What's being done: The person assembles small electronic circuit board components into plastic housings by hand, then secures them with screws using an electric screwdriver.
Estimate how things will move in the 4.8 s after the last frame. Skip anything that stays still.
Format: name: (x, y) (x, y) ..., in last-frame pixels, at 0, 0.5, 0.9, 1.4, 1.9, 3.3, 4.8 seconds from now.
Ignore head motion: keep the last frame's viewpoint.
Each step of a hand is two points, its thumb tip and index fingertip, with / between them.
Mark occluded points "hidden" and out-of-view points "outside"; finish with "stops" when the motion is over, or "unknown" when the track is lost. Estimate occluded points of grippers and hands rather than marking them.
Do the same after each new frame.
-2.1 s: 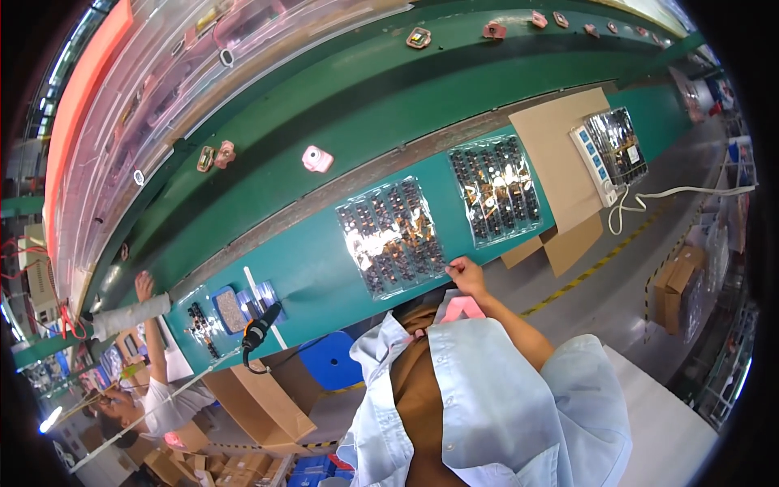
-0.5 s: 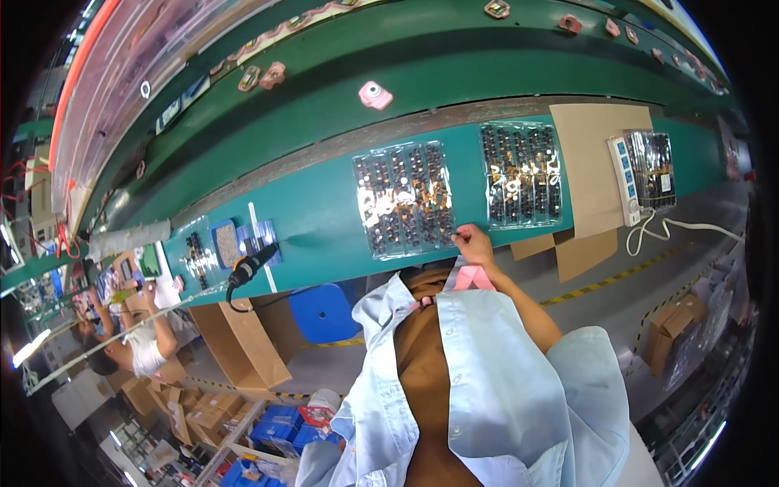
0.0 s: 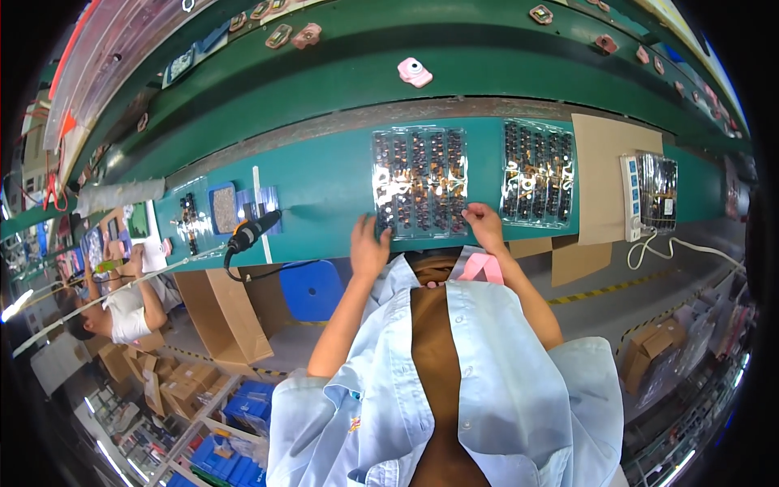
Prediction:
left hand: (386, 234)/(375, 220) (398, 231)/(387, 211) (397, 232)/(385, 212) (431, 221)/(418, 192) (443, 228)/(432, 196) (445, 229)/(432, 195) (450, 217)/(434, 189)
right hand: (465, 215)/(470, 209) (458, 213)/(465, 213) (453, 211)/(463, 209) (451, 214)/(459, 211) (449, 197)/(455, 200) (456, 189)/(460, 191) (474, 194)/(477, 196)

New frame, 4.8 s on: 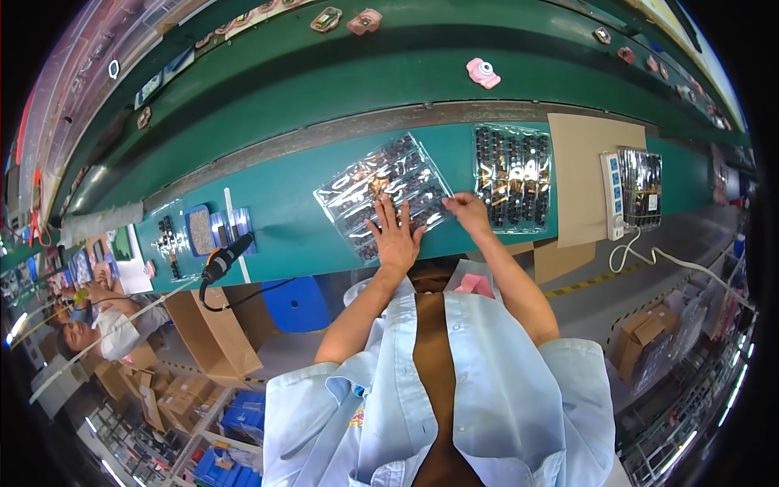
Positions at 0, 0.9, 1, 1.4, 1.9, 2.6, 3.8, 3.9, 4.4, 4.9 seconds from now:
clear tray of black and orange components: (385, 197) (379, 204) (379, 202) (379, 204) (378, 205) (374, 205) (390, 214) (389, 207) stops
clear plastic tray lid: (385, 196) (379, 202) (379, 201) (379, 203) (378, 204) (375, 203) (390, 213) (389, 206) stops
left hand: (422, 228)/(403, 201) (421, 217)/(394, 192) (421, 218)/(395, 193) (421, 219)/(394, 193) (420, 220)/(394, 194) (413, 229)/(391, 201) (422, 238)/(406, 209) (420, 240)/(406, 208) (404, 235)/(401, 207) (403, 233)/(400, 207)
right hand: (445, 202)/(449, 204) (433, 213)/(436, 216) (434, 212)/(436, 216) (435, 211)/(439, 218) (436, 214)/(441, 221) (494, 147)/(503, 140) (331, 167)/(338, 136) (389, 164)/(398, 142) (434, 222)/(442, 217) (424, 230)/(435, 229)

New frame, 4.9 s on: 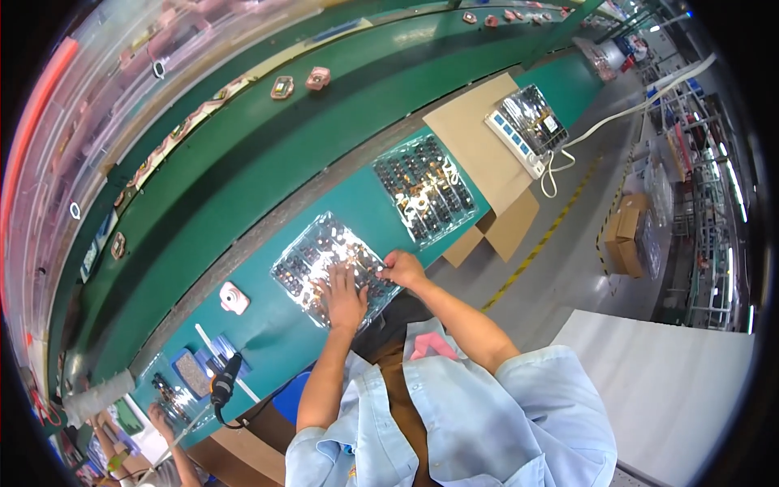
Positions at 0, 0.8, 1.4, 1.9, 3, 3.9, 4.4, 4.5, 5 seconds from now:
right hand: (379, 276)/(388, 270) (372, 278)/(381, 273) (370, 263)/(377, 265) (373, 264)/(380, 265) (367, 248)/(372, 249) (379, 261)/(381, 262) (381, 251)/(385, 254) (380, 248)/(385, 250) (362, 238)/(369, 236)

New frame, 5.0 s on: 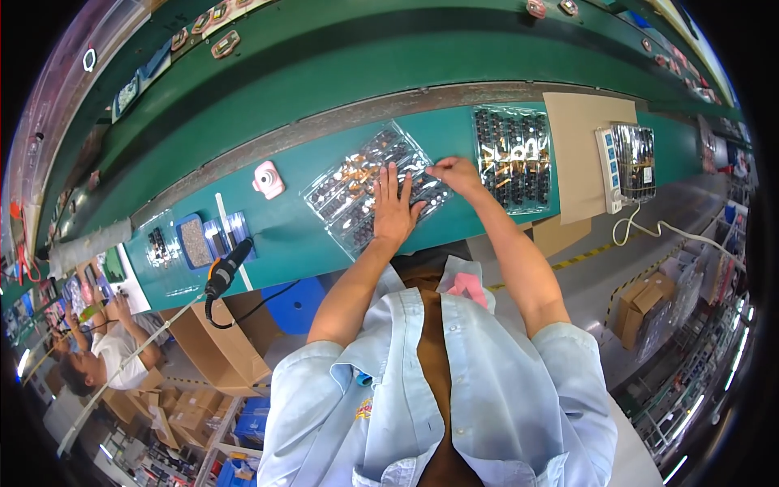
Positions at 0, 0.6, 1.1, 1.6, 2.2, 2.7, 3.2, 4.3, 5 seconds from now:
clear plastic tray lid: (377, 191) (380, 189) (378, 188) (379, 188) (380, 189) (382, 192) (377, 208) (541, 307) (552, 294)
right hand: (431, 172)/(437, 174) (438, 192)/(442, 195) (439, 189)/(442, 194) (440, 190)/(443, 194) (442, 191)/(447, 194) (446, 193)/(447, 192) (445, 213)/(444, 207) (543, 327)/(542, 319) (546, 321)/(545, 315)

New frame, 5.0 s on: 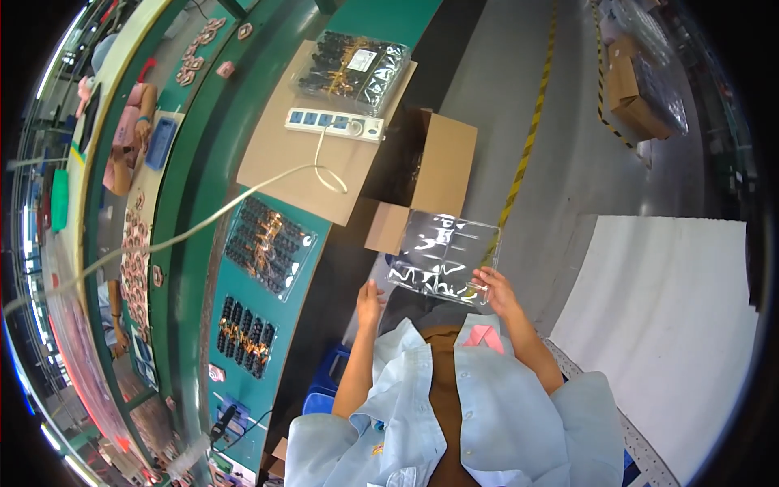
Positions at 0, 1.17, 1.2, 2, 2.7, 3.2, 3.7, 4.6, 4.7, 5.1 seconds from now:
clear plastic tray lid: (443, 257) hidden hidden (381, 162) (371, 165) (371, 161) hidden hidden hidden hidden
left hand: (371, 283)/(378, 287) (363, 317)/(367, 314) (365, 316)/(368, 313) (391, 177)/(394, 179) (353, 183)/(356, 183) (389, 205)/(381, 200) (394, 324)/(392, 321) (457, 399)/(464, 397) (450, 402)/(456, 400) (434, 405)/(439, 403)
right hand: (482, 276)/(481, 268) (395, 261)/(393, 265) (403, 258)/(400, 260) (461, 270)/(462, 260) (460, 261)/(460, 254) (456, 266)/(455, 260) (465, 280)/(462, 274) (419, 289)/(418, 286) (413, 311)/(412, 309) (364, 321)/(363, 316)

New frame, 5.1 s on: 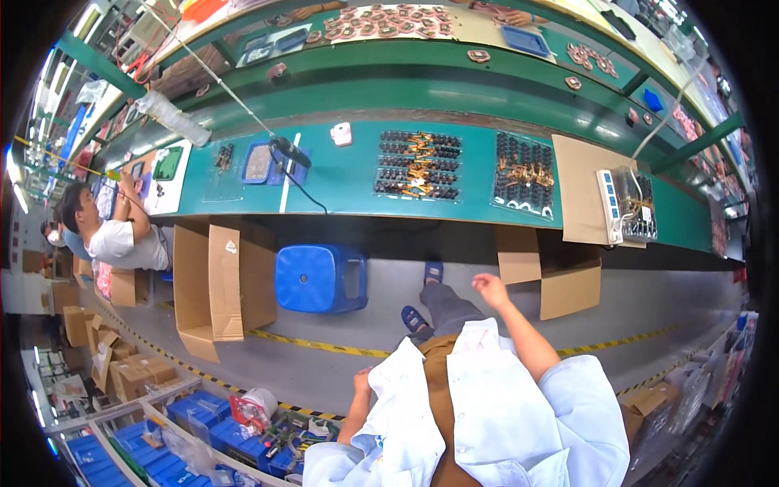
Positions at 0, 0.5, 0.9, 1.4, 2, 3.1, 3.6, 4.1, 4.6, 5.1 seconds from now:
clear tray of black and orange components: (417, 166) (417, 166) (410, 167) (404, 170) (403, 170) (395, 168) stops
left hand: (371, 386)/(375, 389) (339, 280)/(341, 282) (357, 202)/(351, 201) (360, 207)/(352, 198) (357, 231)/(348, 221) (294, 379)/(296, 383) (289, 324)/(288, 324) (286, 277)/(288, 280) (224, 211)/(227, 211) (248, 214)/(250, 212)
right hand: (475, 284)/(474, 281) (464, 202)/(468, 195) (454, 198)/(460, 197) (441, 205)/(447, 204) (442, 206)/(449, 201) (361, 302)/(364, 293) (332, 266)/(329, 261) (312, 237)/(312, 234) (320, 227)/(321, 225) (319, 207)/(318, 205)

